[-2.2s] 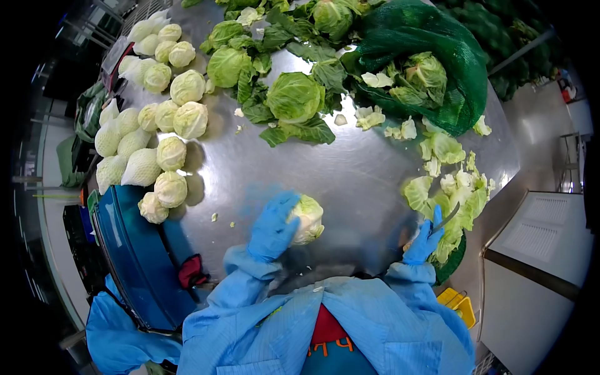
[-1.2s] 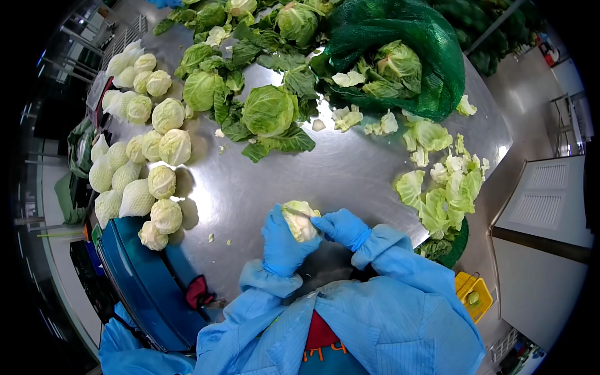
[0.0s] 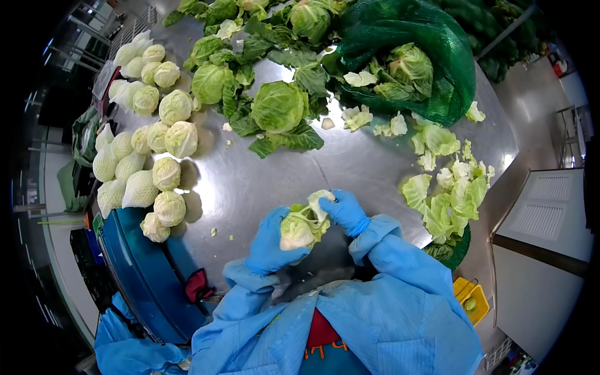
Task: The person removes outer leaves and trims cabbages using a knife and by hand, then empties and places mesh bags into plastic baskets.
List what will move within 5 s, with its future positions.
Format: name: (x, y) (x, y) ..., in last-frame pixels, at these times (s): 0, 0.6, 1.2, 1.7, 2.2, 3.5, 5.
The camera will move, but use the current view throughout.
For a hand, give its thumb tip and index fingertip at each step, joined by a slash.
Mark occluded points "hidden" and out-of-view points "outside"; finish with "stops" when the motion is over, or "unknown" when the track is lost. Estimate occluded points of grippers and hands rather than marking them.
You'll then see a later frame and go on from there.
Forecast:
pale trimmed cabbage: (298, 232) (288, 238) (283, 241) (305, 234) (313, 230) (281, 243) (265, 231)
curved knife: (331, 190) (294, 203) (367, 165) (328, 228) (330, 194) (300, 224) (367, 208)
pale cabbage leaf with stalk: (320, 203) (349, 142) stops
left hand: (307, 249)/(289, 213) (295, 264)/(270, 215) (288, 264)/(263, 221) (325, 249)/(293, 225) (333, 242)/(311, 219) (287, 257)/(271, 223) (256, 218)/(281, 207)
right hand: (318, 201)/(316, 199) (290, 232)/(293, 216) (367, 171)/(371, 155) (310, 240)/(317, 214) (327, 208)/(333, 205) (289, 234)/(286, 220) (354, 184)/(353, 172)

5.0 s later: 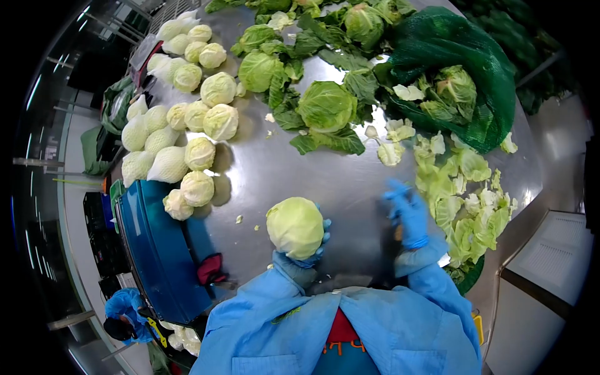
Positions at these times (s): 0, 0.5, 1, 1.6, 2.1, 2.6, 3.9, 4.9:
pale trimmed cabbage: (295, 227) (334, 223) (347, 215) (349, 212) (351, 209) (349, 208) (353, 212) (331, 230)
curved knife: (398, 220) (370, 213) (366, 217) (357, 216) (358, 201) (361, 214) (353, 186) (341, 212)
left hand: (287, 213)/(315, 206) (331, 233)/(310, 207) (354, 239)/(329, 192) (355, 234)/(332, 191) (360, 230)/(335, 187) (357, 230)/(333, 188) (367, 237)/(347, 189) (340, 241)/(316, 203)
right hand: (391, 195)/(391, 183) (355, 222)/(351, 208) (369, 226)/(372, 233) (359, 224)/(369, 226) (362, 209)/(374, 217) (366, 221)/(373, 229) (363, 203)/(358, 186) (350, 225)/(355, 197)

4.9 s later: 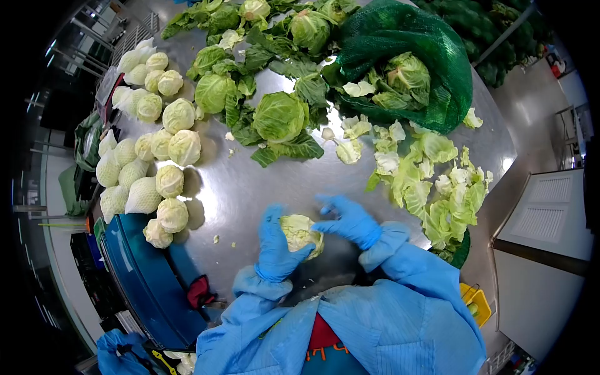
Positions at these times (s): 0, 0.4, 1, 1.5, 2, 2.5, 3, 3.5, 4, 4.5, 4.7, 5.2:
pale trimmed cabbage: (300, 235) (298, 236) (293, 241) (290, 241) (295, 239) (293, 247) (294, 231) (291, 223) (276, 224) (278, 230) (275, 238) (302, 215)
curved knife: (308, 216) (304, 227) (339, 207) (290, 219) (309, 211) (327, 204) (326, 226) (357, 200) (383, 177) (311, 221) (305, 228) (325, 205)
left hand: (311, 244)/(281, 211) (309, 246)/(283, 216) (299, 258)/(284, 217) (292, 254)/(286, 217) (296, 254)/(285, 214) (290, 263)/(288, 221) (293, 242)/(286, 209) (293, 226)/(281, 210) (247, 220)/(273, 208) (246, 222)/(279, 208) (244, 229)/(283, 212) (285, 270)/(265, 204)
right hand: (317, 227)/(319, 200) (311, 230)/(299, 214) (332, 187)/(329, 188) (296, 237)/(286, 218) (300, 179)/(299, 164) (321, 221)/(317, 221) (314, 245)/(306, 216) (317, 232)/(312, 213) (379, 185)/(380, 170) (298, 241)/(297, 192) (292, 257)/(286, 198) (324, 191)/(302, 198)

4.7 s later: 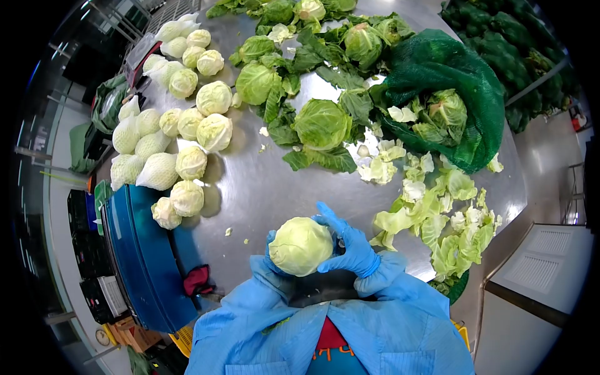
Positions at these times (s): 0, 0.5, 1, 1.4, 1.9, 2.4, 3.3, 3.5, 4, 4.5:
pale trimmed cabbage: (301, 246) (331, 227) (328, 225) (317, 227) (321, 216) (324, 215) (158, 127) (164, 101) (179, 82) (186, 93)
curved knife: (336, 242) (352, 221) (379, 228) (357, 211) (345, 219) (336, 213) (378, 193) stops
left hand: (269, 230)/(311, 220) (308, 280)/(298, 210) (340, 259)/(314, 202) (331, 251)/(311, 207) (334, 239)/(304, 196) (338, 238)/(311, 196) (169, 122)/(143, 125) (179, 109)/(156, 87) (187, 99)/(182, 71) (193, 103)/(186, 80)
right hand: (318, 268)/(321, 209) (355, 207)/(330, 210) (365, 217)/(359, 215) (340, 225)/(343, 221) (347, 228)/(358, 233) (343, 222)/(353, 226) (384, 189)/(369, 210) (384, 188)/(369, 211) (385, 189)/(369, 209) (383, 190)/(367, 206)

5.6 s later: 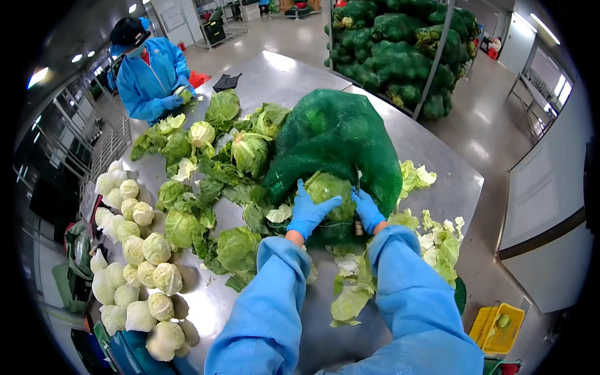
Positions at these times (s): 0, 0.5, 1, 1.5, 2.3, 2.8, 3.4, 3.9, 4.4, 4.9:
curved knife: (358, 195) (335, 277) (299, 319) (327, 324) (312, 326) (307, 320) (279, 321) (297, 314) (321, 315) (320, 321)
leafy green cabbage: (329, 196) (291, 307) (290, 345) (294, 357) (286, 352) (284, 350) (282, 363) (301, 355) outside (295, 350)
dark green outer leaf: hidden hidden hidden hidden hidden hidden hidden (290, 320) (306, 303) (425, 302)
left hand: (329, 199)/(299, 184) (256, 323)/(277, 289) (296, 340)/(288, 326) (291, 361)/(265, 350) (298, 357)/(267, 344) (295, 365)/(272, 353) (291, 367)/(272, 353) (320, 359)/(288, 345) outside/(264, 370) (314, 357)/(276, 338)
right hand: (350, 190)/(345, 188) (324, 287)/(306, 276) (295, 340)/(288, 321) (318, 350)/(324, 318) (311, 343)/(299, 333) (301, 341)/(298, 331) (274, 344)/(272, 310) (296, 330)/(289, 320) (315, 316)/(320, 306) (432, 313)/(444, 300)

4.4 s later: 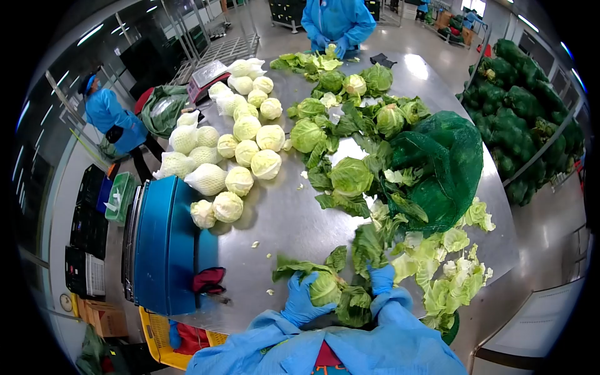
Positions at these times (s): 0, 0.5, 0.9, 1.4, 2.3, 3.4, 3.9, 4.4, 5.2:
curved knife: (370, 265) (369, 268) (367, 271) (365, 274) (363, 270) (478, 213) (478, 291) (467, 312) hidden
leafy green cabbage: (322, 289) (350, 271) (353, 267) (353, 265) (321, 264) (319, 264) (319, 264) (319, 264) hidden
pile of loose cabbage leaves: (444, 267) (444, 267) (444, 267) (444, 267) (444, 267) (434, 244) (436, 307) (427, 322) (427, 322)
dark green outer leaf: (368, 247) (438, 309) (431, 327) (431, 327) (431, 327) hidden hidden hidden hidden
left hand: (334, 304)/(315, 273) (359, 286)/(345, 252) (364, 283)/(347, 247) (360, 281)/(347, 247) (317, 262)/(314, 244) (417, 298)/(422, 255) (440, 325)/(448, 319) (441, 347)/(447, 336) (382, 295)/(383, 287)
right hand: (366, 262)/(374, 258) (436, 322)/(448, 319) (405, 302)/(406, 290) (363, 284)/(366, 282) (360, 272)/(361, 273) (474, 222)/(473, 216) (472, 299)/(470, 295) (462, 324)/(462, 317) (398, 299)/(404, 298)

